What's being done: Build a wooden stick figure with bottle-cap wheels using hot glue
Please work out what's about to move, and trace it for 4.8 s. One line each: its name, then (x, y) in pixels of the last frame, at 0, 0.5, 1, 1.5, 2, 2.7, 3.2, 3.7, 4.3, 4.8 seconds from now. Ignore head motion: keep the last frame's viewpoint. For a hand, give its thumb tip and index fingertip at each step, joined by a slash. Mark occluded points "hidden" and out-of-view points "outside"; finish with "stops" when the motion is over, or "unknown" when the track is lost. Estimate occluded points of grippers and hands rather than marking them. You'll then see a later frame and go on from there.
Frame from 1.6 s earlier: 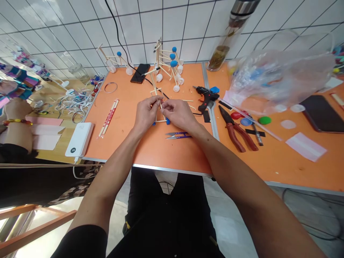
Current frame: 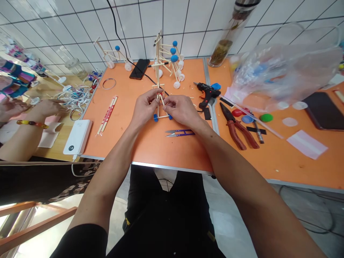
left hand: (163, 97)/(163, 92) (161, 97)/(162, 92) (161, 95)/(162, 92) (161, 96)/(161, 92) (161, 96)/(162, 93) (161, 96)/(161, 92) (161, 95)/(160, 93) (159, 99)/(158, 94) (151, 96)/(150, 92) (164, 99)/(165, 91)

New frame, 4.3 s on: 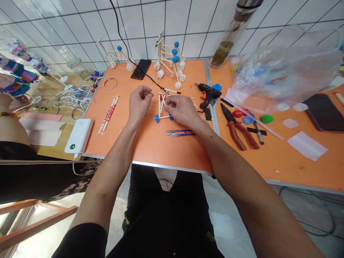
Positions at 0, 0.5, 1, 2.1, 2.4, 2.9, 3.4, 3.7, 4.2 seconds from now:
wooden stick tricycle with red and blue bottle-cap wheels: (163, 102) (164, 102) (163, 103) (155, 95) (156, 95) (158, 96) stops
left hand: (153, 96)/(152, 92) (165, 100)/(167, 91) (165, 100)/(169, 97) (150, 90)/(149, 86) (151, 92)/(150, 87) (153, 95)/(152, 90) (154, 97)/(154, 93) stops
right hand: (167, 107)/(166, 111) (166, 107)/(165, 111) (166, 107)/(164, 110) (170, 105)/(166, 105) (170, 104)/(165, 104) (170, 104)/(164, 103) (172, 102)/(165, 102) (173, 101)/(164, 100) (164, 106)/(164, 102)

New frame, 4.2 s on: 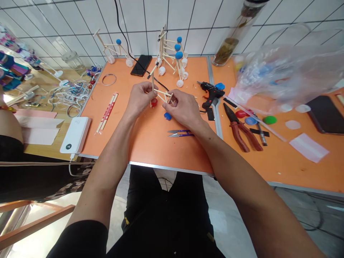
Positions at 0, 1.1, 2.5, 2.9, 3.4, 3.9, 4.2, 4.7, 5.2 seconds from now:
left hand: (157, 96)/(156, 91) (153, 93)/(153, 88) (154, 95)/(154, 89) (154, 95)/(154, 88) (155, 91)/(151, 89) (152, 88)/(154, 91) (151, 87)/(153, 90) (153, 86)/(152, 89) (154, 90)/(152, 89)
right hand: (165, 105)/(165, 100) (168, 103)/(167, 102) (168, 102)/(170, 105) (168, 101)/(172, 104) (168, 100)/(169, 103) (168, 99)/(175, 103) (168, 98)/(176, 101) stops

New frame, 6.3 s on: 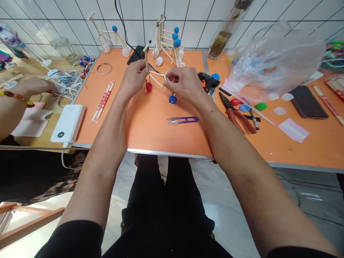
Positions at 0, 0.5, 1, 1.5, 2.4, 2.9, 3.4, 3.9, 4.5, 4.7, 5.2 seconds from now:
left hand: (157, 69)/(157, 71) (154, 70)/(155, 74) (154, 72)/(153, 74) (153, 71)/(154, 74) (155, 70)/(155, 71) (154, 66)/(152, 75) (154, 67)/(148, 72) (152, 75)/(146, 80) (171, 72)/(166, 72) (173, 72)/(165, 76) (161, 77)/(163, 79)
right hand: (164, 85)/(165, 83) (160, 82)/(164, 84) (159, 82)/(164, 84) (161, 82)/(164, 83) (159, 82)/(164, 83) (158, 81)/(165, 83) (161, 80)/(165, 82) (165, 80)/(167, 83) (161, 80)/(166, 82) (157, 80)/(164, 81) (157, 80)/(163, 82)

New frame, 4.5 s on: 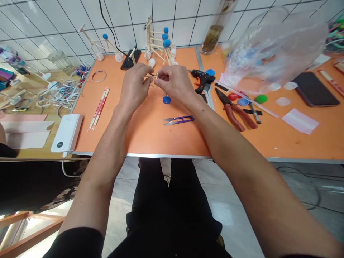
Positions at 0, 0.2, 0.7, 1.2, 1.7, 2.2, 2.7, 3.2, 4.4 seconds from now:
left hand: (161, 74)/(158, 75) (163, 74)/(158, 78) (153, 80)/(156, 81) (153, 82)/(154, 84) (152, 80)/(152, 81) (153, 81)/(149, 82) (151, 82)/(149, 83) (151, 82)/(148, 85) (146, 83)/(147, 84)
right hand: (153, 83)/(158, 84) (149, 84)/(156, 84) (150, 84)/(156, 84) (146, 88)/(152, 84) (162, 77)/(161, 76) (167, 81)/(162, 81) (155, 94)/(156, 87) (152, 94)/(156, 96) (150, 93)/(155, 96)

